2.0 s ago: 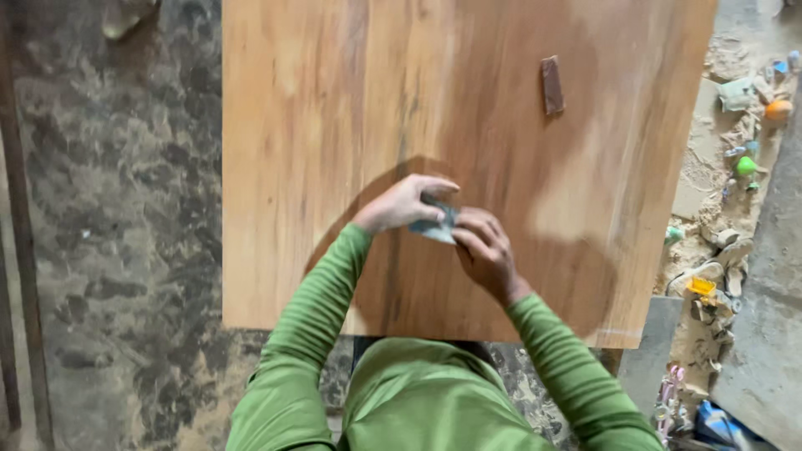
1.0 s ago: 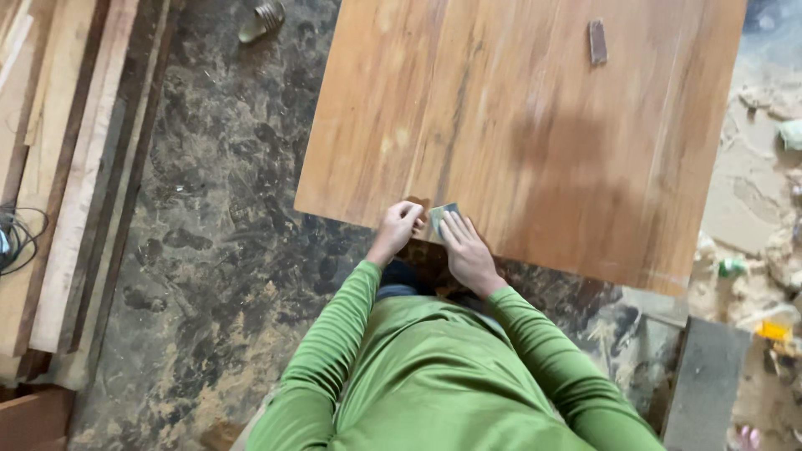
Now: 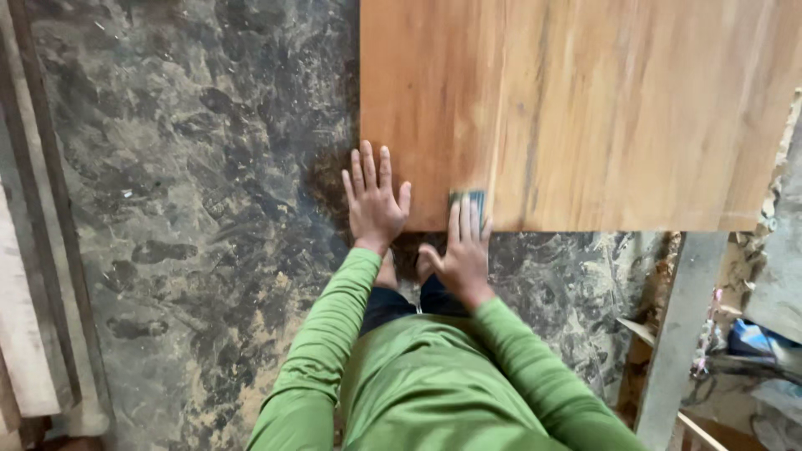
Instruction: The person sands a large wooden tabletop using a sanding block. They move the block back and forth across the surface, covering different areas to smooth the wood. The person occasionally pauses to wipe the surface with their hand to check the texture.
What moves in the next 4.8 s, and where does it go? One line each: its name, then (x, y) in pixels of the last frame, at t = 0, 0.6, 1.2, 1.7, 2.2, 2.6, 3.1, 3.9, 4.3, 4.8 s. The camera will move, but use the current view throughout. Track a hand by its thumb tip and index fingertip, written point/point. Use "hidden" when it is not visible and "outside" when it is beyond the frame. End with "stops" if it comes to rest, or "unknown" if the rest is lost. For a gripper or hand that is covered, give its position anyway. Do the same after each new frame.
dark green sanding pad: (467, 210) (495, 139) (490, 97) (470, 158) (452, 191) (433, 177) (401, 195) (370, 194) (380, 88) (378, 89)
left hand: (407, 186)/(382, 150) (383, 181)/(353, 157) (382, 176)/(352, 155) (383, 171)/(355, 149) (380, 172)/(353, 151) (360, 176)/(353, 160) (335, 187)/(367, 173) (309, 200)/(340, 178) (316, 190)/(343, 171) (341, 183)/(352, 171)
right hand: (421, 234)/(462, 190) (449, 163)/(492, 124) (434, 137)/(483, 95) (418, 199)/(464, 152) (401, 230)/(447, 178) (388, 230)/(427, 171) (369, 258)/(391, 191) (350, 244)/(356, 190) (344, 147)/(372, 85) (350, 149)/(372, 89)

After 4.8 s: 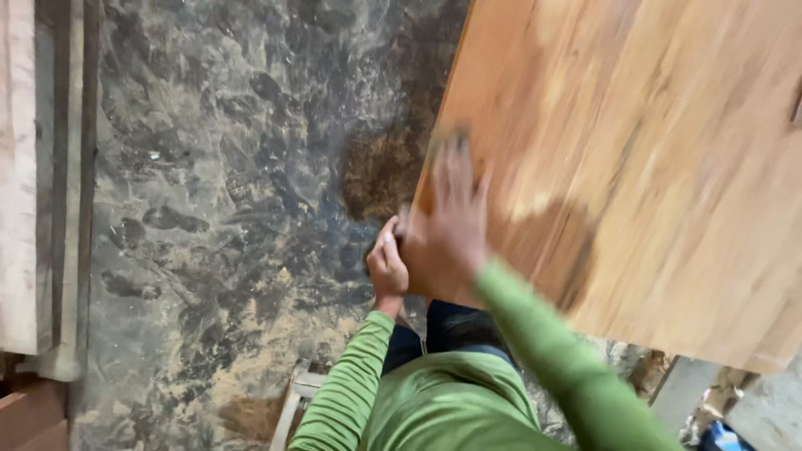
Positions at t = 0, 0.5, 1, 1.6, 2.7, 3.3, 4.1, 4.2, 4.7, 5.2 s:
dark green sanding pad: (450, 153) (435, 198) (442, 198) (499, 70) (472, 225) (458, 130) (512, 162) (486, 227) (531, 128) (541, 86)
left hand: (384, 230)/(395, 214) (380, 231)/(390, 213) (384, 228)/(391, 211) (383, 227)/(389, 212) (419, 108)/(433, 99) (378, 147)/(419, 162) (494, 35)/outside (492, 38)/outside (525, 134)/(536, 82) (558, 111)/(569, 61)
right hand: (404, 203)/(444, 151) (399, 251)/(427, 197) (410, 236)/(440, 183) (445, 113)/(495, 63) (414, 233)/(465, 192) (388, 124)/(460, 83) (452, 158)/(514, 138) (434, 216)/(493, 190) (581, 112)/(620, 93) (605, 105)/(663, 90)

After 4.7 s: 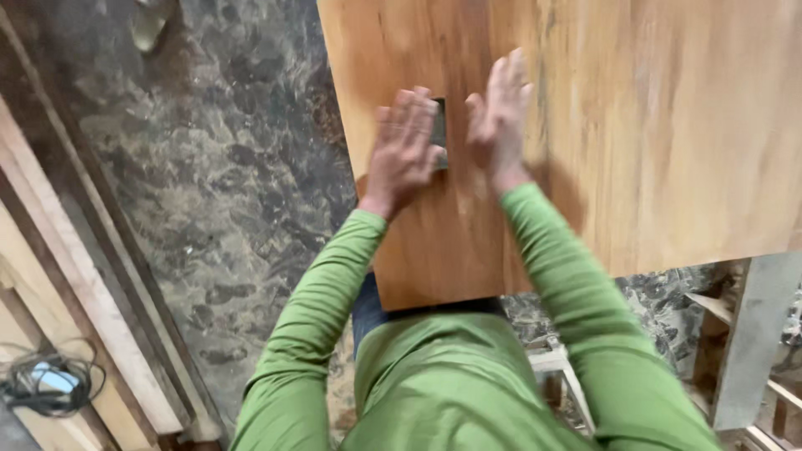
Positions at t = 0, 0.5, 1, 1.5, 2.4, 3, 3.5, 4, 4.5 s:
dark green sanding pad: (432, 133) (424, 91) (394, 31) (402, 89) (400, 64) (387, 10) outside (444, 138) (453, 201)
left hand: (428, 142)/(411, 96) (451, 104)/(433, 60) (449, 54)/(399, 12) (460, 92)/(402, 53) (461, 72)/(401, 35) (454, 36)/outside outside (407, 120)/(374, 87) (386, 108)/(356, 73)
right hand: (468, 99)/(501, 60) (497, 73)/(548, 29) (495, 84)/(546, 38) (494, 82)/(546, 36) (494, 76)/(547, 30) (496, 86)/(548, 40) (499, 81)/(546, 37) (494, 88)/(534, 39) (417, 240)/(441, 184)

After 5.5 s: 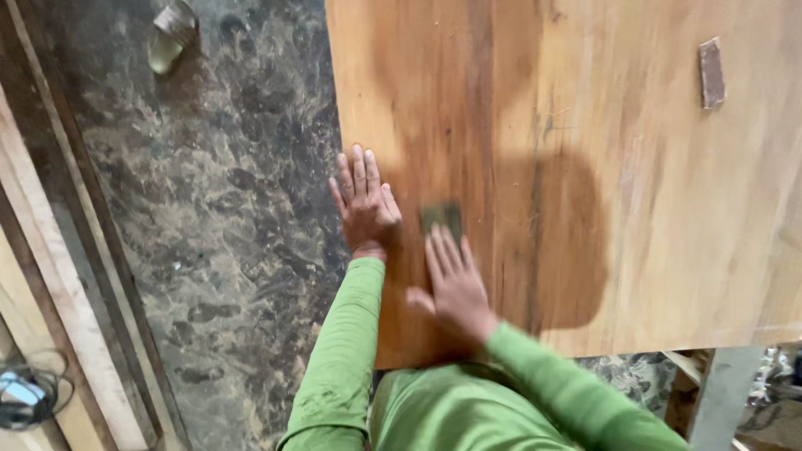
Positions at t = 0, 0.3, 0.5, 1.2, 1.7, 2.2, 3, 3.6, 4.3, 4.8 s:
dark green sanding pad: (441, 228) (445, 78) (449, 219) hidden hidden hidden hidden hidden (524, 168) (516, 200)
left hand: (384, 186)/(365, 152) (385, 191)/(368, 158) (384, 188)/(366, 155) (387, 189)/(368, 153) (383, 188)/(364, 152) (387, 196)/(366, 162) (388, 189)/(367, 154) (413, 199)/(378, 170) (420, 200)/(384, 167) (420, 204)/(385, 171)
right hand: (403, 295)/(431, 235) (399, 143)/(433, 94) (407, 281)/(439, 226) (424, 152)/(468, 96) (437, 127)/(486, 69) (437, 133)/(490, 70) (437, 331)/(466, 280) (454, 348)/(492, 306) (460, 189)/(514, 136) (469, 230)/(513, 179)

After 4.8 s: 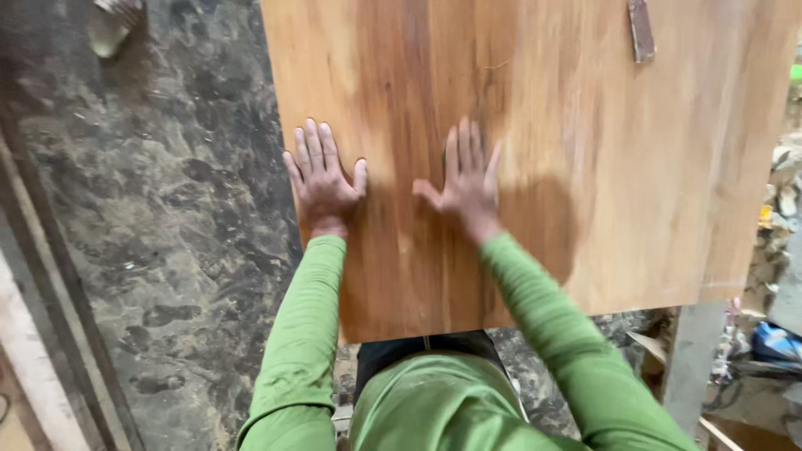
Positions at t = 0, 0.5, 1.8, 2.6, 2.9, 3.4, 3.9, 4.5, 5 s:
dark green sanding pad: (461, 155) (473, 243) (501, 46) (512, 73) (519, 212) (527, 301) (536, 247) (558, 247) (556, 194)
left hand: (360, 160)/(319, 123) (358, 159)/(317, 120) (360, 159)/(319, 121) (358, 157)/(315, 120) (361, 156)/(319, 117) (404, 156)/(358, 121) (464, 155)/(432, 110) stops
right hand: (413, 187)/(456, 132) (415, 279)/(454, 223) (428, 88)/(485, 18) (455, 108)/(504, 47) (465, 240)/(507, 188) (473, 320)/(515, 270) (478, 295)/(525, 250) (488, 270)/(536, 218) (484, 240)/(528, 170)

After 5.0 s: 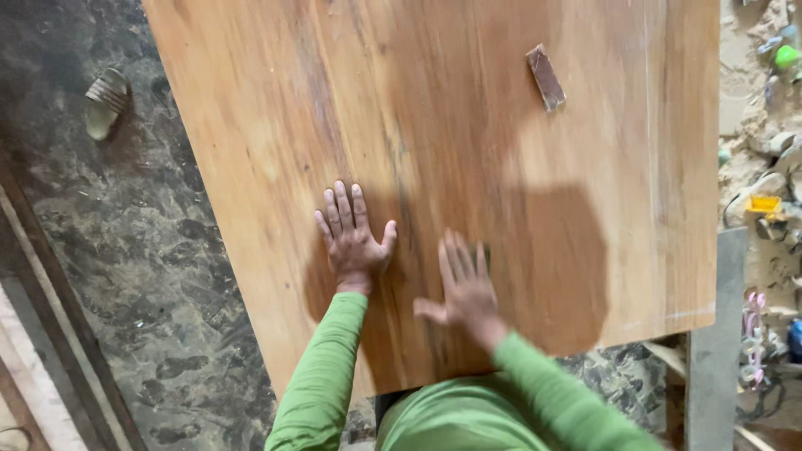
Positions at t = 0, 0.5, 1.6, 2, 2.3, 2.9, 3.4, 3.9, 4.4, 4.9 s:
dark green sanding pad: (474, 261) (493, 176) (493, 135) (499, 55) (499, 299) (508, 328) (511, 353) (511, 351) (498, 300) (482, 208)
left hand: (391, 223)/(352, 186) (391, 223)/(352, 187) (390, 228)/(351, 191) (391, 224)/(352, 188) (393, 219)/(353, 184) (396, 237)/(359, 210) (401, 265)/(365, 238) stops
right hand: (409, 310)/(443, 239) (433, 201)/(469, 154) (435, 202)/(478, 140) (434, 111)/(479, 52) (458, 357)/(485, 297) (499, 380)/(502, 342) (511, 379)/(509, 369) (505, 372)/(504, 349) (481, 325)/(483, 298) (462, 246)/(467, 217)

